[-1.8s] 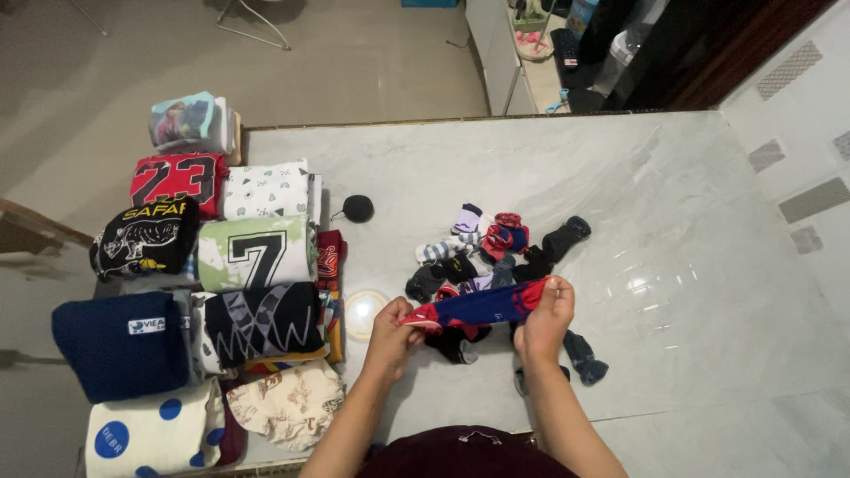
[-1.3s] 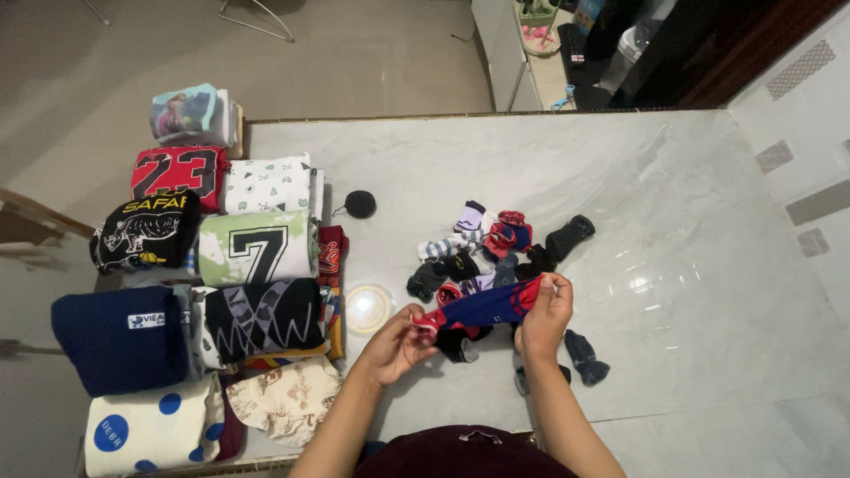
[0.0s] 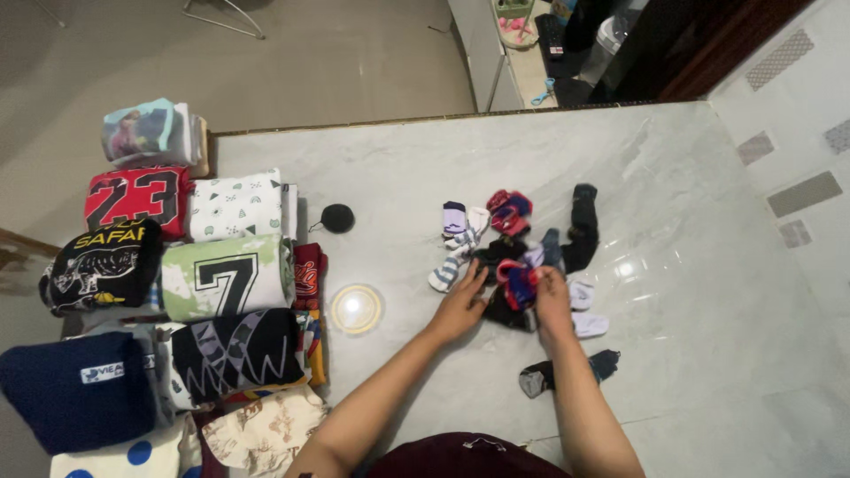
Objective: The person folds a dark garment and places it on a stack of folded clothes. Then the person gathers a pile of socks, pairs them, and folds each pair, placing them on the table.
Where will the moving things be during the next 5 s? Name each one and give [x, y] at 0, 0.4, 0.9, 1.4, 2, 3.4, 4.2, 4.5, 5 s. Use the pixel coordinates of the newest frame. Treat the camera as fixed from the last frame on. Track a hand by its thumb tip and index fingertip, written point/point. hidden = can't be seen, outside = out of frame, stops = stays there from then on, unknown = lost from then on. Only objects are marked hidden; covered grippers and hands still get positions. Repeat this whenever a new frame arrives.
navy sock with red toe and cuff: [517, 283] [461, 328] [452, 331] [444, 327] [446, 330] [438, 341] stops
navy sock with red toe and cuff: [509, 206] [509, 206] [509, 206] [509, 206] [509, 206] [532, 185] [470, 283] [455, 318] [444, 343]
coral sock with navy pattern: [506, 222] [506, 222] [506, 222] [506, 222] [506, 222] [506, 222] [520, 276] stops
black sock with grey toe: [503, 311] [517, 311] [538, 311] stops
left hand: [486, 303]/[489, 265] [450, 338]/[451, 322] [438, 361]/[433, 320] [413, 340]/[416, 320] [385, 334]/[391, 332] [505, 202]/[508, 188] [449, 299]/[442, 283] [403, 320]/[397, 309] [388, 335]/[406, 338]
right hand: [539, 271]/[531, 271] [490, 291]/[484, 287] [464, 333]/[473, 316] [476, 326]/[469, 319] [477, 324]/[476, 324] [555, 193]/[558, 188] [502, 288]/[506, 270] [505, 292]/[490, 293] [503, 316]/[486, 317]

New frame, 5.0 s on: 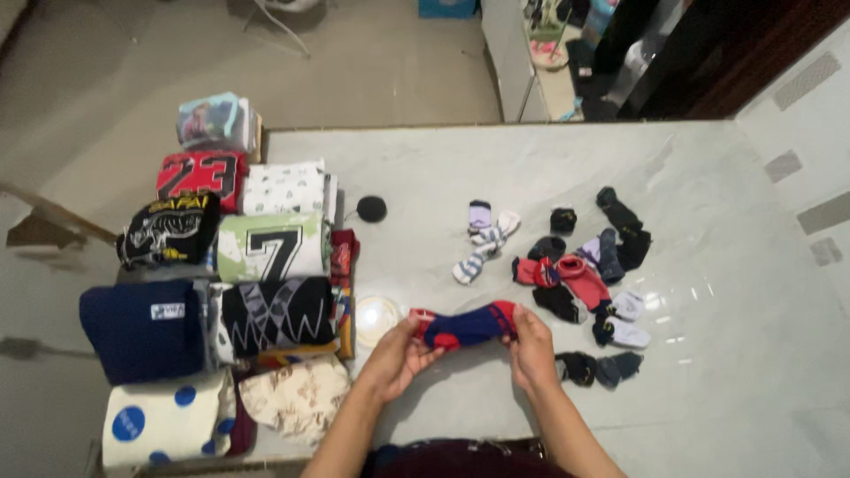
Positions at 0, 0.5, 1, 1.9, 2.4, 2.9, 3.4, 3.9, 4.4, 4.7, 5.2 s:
navy sock with red toe and cuff: [465, 325] [519, 337] [488, 350] [462, 333] [460, 313] [467, 311] [457, 301] [450, 299] [446, 308] stops
left hand: [411, 322]/[428, 327] [388, 331]/[388, 309] [451, 373]/[454, 353] [420, 343]/[417, 323] [406, 313]/[411, 313] [416, 336]/[421, 314] [408, 310]/[406, 289] [400, 304]/[403, 297] [407, 343]/[405, 341] [418, 364]/[419, 358] [434, 370]/[441, 367]
right hand: [520, 312]/[503, 313] [550, 312]/[532, 312] [536, 295]/[519, 305] [512, 314]/[506, 305] [512, 305]/[509, 296] [510, 302]/[509, 296] [506, 301]/[504, 296] [499, 299]/[501, 296] [449, 339]/[450, 336] [428, 366]/[433, 367] [441, 361]/[441, 358]

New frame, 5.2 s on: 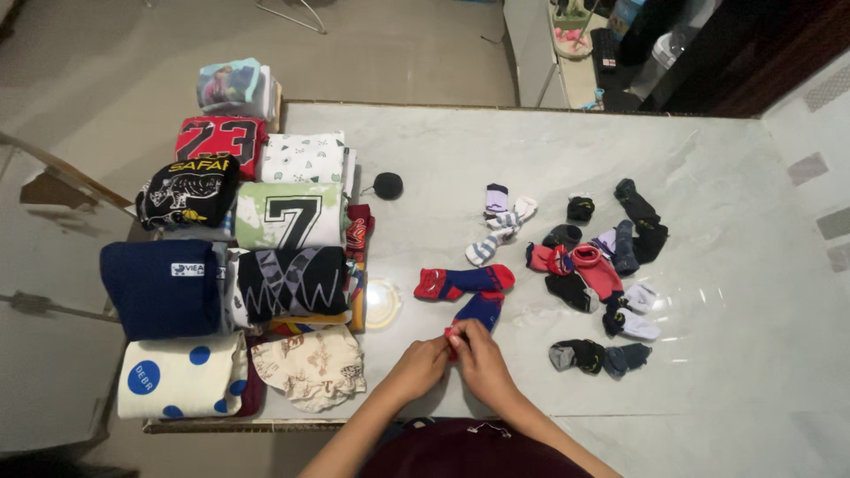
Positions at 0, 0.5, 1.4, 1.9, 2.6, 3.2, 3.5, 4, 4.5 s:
navy sock with red toe and cuff: [477, 313] [448, 290] [429, 275] [427, 280] [439, 286] [425, 280] [442, 302] [476, 314] [421, 287]
left hand: [447, 344]/[453, 342] [432, 301]/[444, 295] [406, 285]/[432, 274] [394, 278]/[424, 264] [439, 304]/[449, 317] [395, 282]/[435, 276] [407, 304]/[451, 286] [427, 316]/[477, 317] [414, 304]/[442, 322]
right hand: [456, 336]/[456, 332] [436, 335]/[445, 322] [458, 311]/[452, 309] [443, 330]/[448, 338] [449, 314]/[439, 318] [467, 303]/[455, 298] [454, 319]/[440, 327] [447, 345]/[438, 341] [432, 357]/[434, 347]

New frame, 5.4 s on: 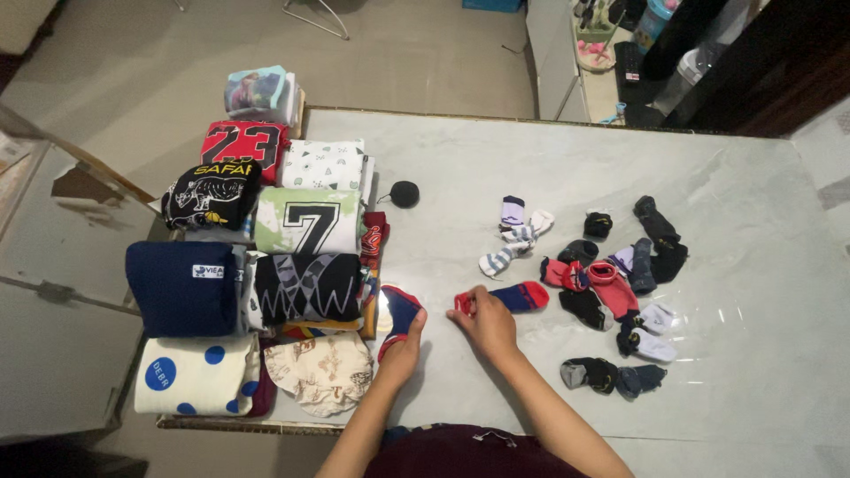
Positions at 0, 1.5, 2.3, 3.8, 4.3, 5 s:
navy sock with red toe and cuff: [398, 316] [438, 322] hidden hidden hidden hidden
navy sock with red toe and cuff: [507, 299] [467, 285] [459, 289] [433, 280] [455, 307] [499, 379]
left hand: [418, 314]/[413, 339] [459, 315]/[460, 300] [438, 295]/[472, 316] [397, 284]/[434, 271] [443, 332]/[468, 304] [464, 400]/[492, 381]
right hand: [455, 313]/[469, 304] [459, 345]/[463, 337] [456, 342]/[451, 325] [458, 335]/[456, 335] [468, 312]/[458, 302] [448, 347]/[449, 345]

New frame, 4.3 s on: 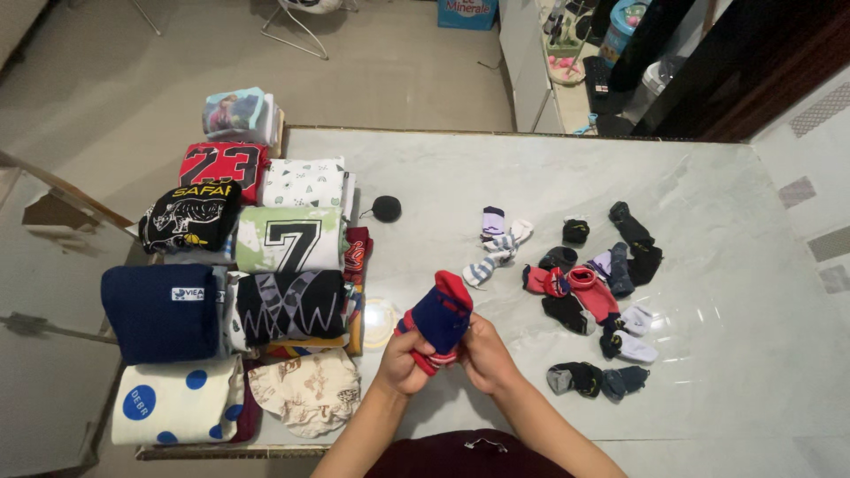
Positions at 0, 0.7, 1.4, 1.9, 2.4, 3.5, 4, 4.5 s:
navy sock with red toe and cuff: [438, 319] [485, 388] [436, 308] [430, 306] [417, 301] [458, 351] [419, 319] [444, 408]
left hand: [427, 344]/[451, 315] [452, 412]/[479, 390] [425, 329]/[444, 320] [424, 321]/[433, 317] [426, 317]/[422, 320] [418, 351]/[458, 357] [364, 313]/[422, 290] [404, 400]/[453, 391]
right hand: [452, 323]/[441, 314] [433, 359]/[435, 357] [451, 330]/[452, 321] [458, 329]/[458, 332] [446, 344]/[449, 332] [459, 391]/[446, 383] [467, 442]/[436, 380] [448, 363]/[447, 364]

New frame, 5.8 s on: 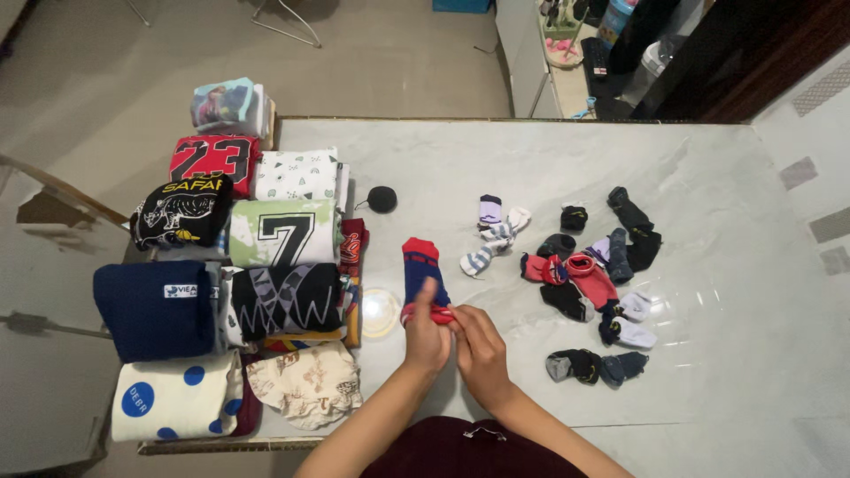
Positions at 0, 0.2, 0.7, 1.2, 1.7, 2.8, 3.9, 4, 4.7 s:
navy sock with red toe and cuff: [424, 279] [434, 288] [431, 302] [433, 319] [441, 318] [455, 301] [431, 278] [436, 277] [433, 336]
left hand: [433, 291]/[441, 291] [463, 317]/[463, 311] [447, 327]/[454, 321] [451, 336]/[455, 337] [466, 345]/[460, 349] [451, 295]/[461, 307] [424, 291]/[437, 300] [425, 289]/[438, 289] [410, 295]/[446, 315]
right hand: [460, 323]/[456, 309] [464, 308]/[456, 306] [437, 340]/[433, 319] [442, 336]/[441, 320] [459, 317]/[457, 323] [467, 301]/[473, 297] [458, 310]/[455, 304] [464, 300]/[457, 300] [463, 335]/[453, 327]

